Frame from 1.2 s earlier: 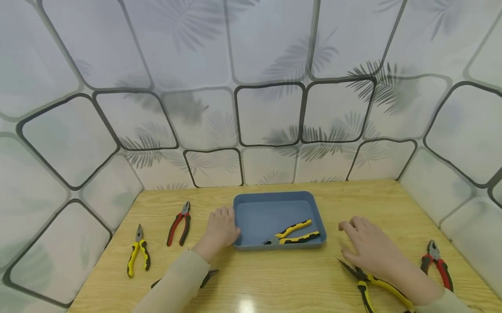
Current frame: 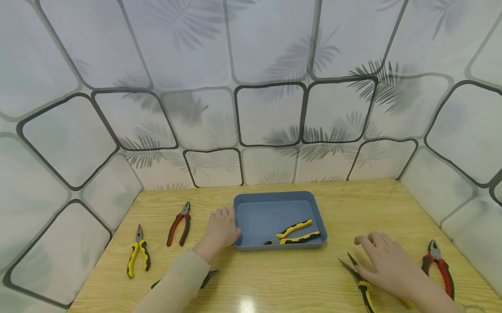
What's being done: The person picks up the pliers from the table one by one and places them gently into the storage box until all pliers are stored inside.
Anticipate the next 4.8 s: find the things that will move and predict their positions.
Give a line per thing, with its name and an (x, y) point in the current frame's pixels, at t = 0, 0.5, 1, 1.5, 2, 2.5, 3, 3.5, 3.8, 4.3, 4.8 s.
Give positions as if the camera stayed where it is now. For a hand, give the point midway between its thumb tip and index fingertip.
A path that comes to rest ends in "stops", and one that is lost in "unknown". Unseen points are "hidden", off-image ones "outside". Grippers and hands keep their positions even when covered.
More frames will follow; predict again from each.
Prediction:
yellow and black long-nose pliers: (364, 283) (364, 283) (364, 283) (364, 283) (364, 283) (364, 283) (366, 282) (366, 282) (367, 281) (368, 276) (365, 268)
right hand: (352, 255) (355, 264) (359, 271) (363, 278) (363, 286) (363, 287) (362, 288) (364, 289) (367, 291) (368, 281) (366, 274)

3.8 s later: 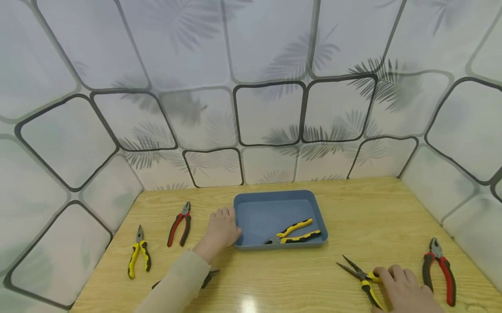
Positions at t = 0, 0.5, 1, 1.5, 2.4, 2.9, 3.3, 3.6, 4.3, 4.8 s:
yellow and black long-nose pliers: (368, 280) (369, 275) (367, 267) (361, 262) (352, 246) (346, 242) (345, 238) (343, 236) (336, 230) (330, 226)
right hand: (368, 290) (369, 280) (367, 273) (361, 267) (352, 251) (347, 246) (346, 242) (344, 240) (338, 234) (332, 229)

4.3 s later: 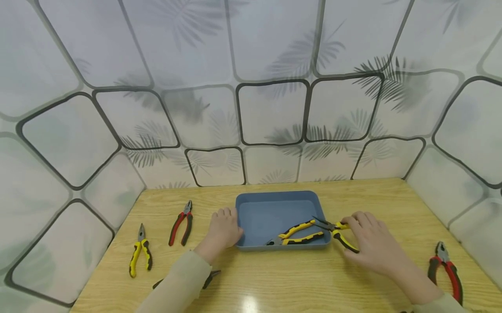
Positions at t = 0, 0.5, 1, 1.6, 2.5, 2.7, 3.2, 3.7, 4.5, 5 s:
yellow and black long-nose pliers: (340, 231) (334, 227) (330, 224) (324, 225) (314, 222) (312, 221) (306, 221) (301, 221) (295, 222) (292, 221)
right hand: (341, 235) (336, 230) (333, 228) (327, 228) (318, 224) (316, 224) (309, 223) (304, 224) (298, 224) (295, 224)

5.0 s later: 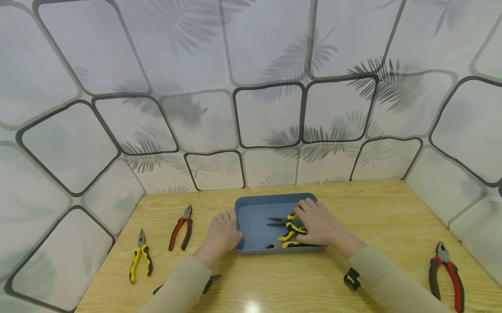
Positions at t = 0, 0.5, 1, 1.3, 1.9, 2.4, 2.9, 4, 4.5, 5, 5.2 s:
right hand: (294, 225) (291, 223) (292, 221) (293, 220) (300, 216) (307, 214) (324, 213) (351, 215) (362, 217) (372, 221) (376, 222)

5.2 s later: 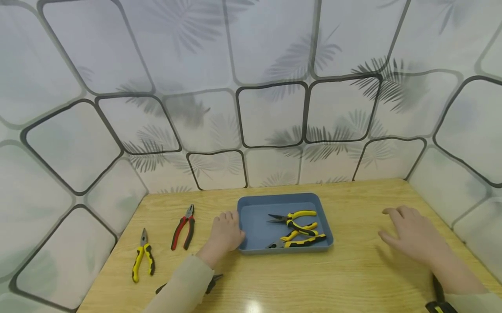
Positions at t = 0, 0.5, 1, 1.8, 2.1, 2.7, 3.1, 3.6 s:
right hand: (380, 222) (390, 226) (400, 228) (425, 236) (430, 243) (437, 253) (446, 259) (446, 267)

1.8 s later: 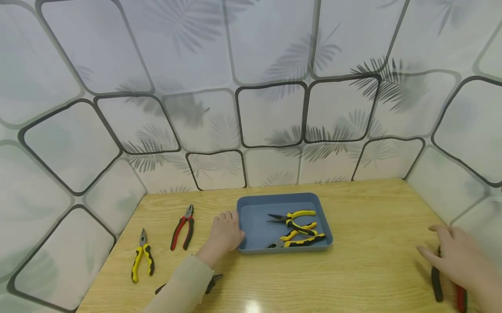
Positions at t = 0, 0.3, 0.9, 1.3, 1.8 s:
right hand: (423, 235) (429, 243) (435, 252) (444, 258) (444, 266)

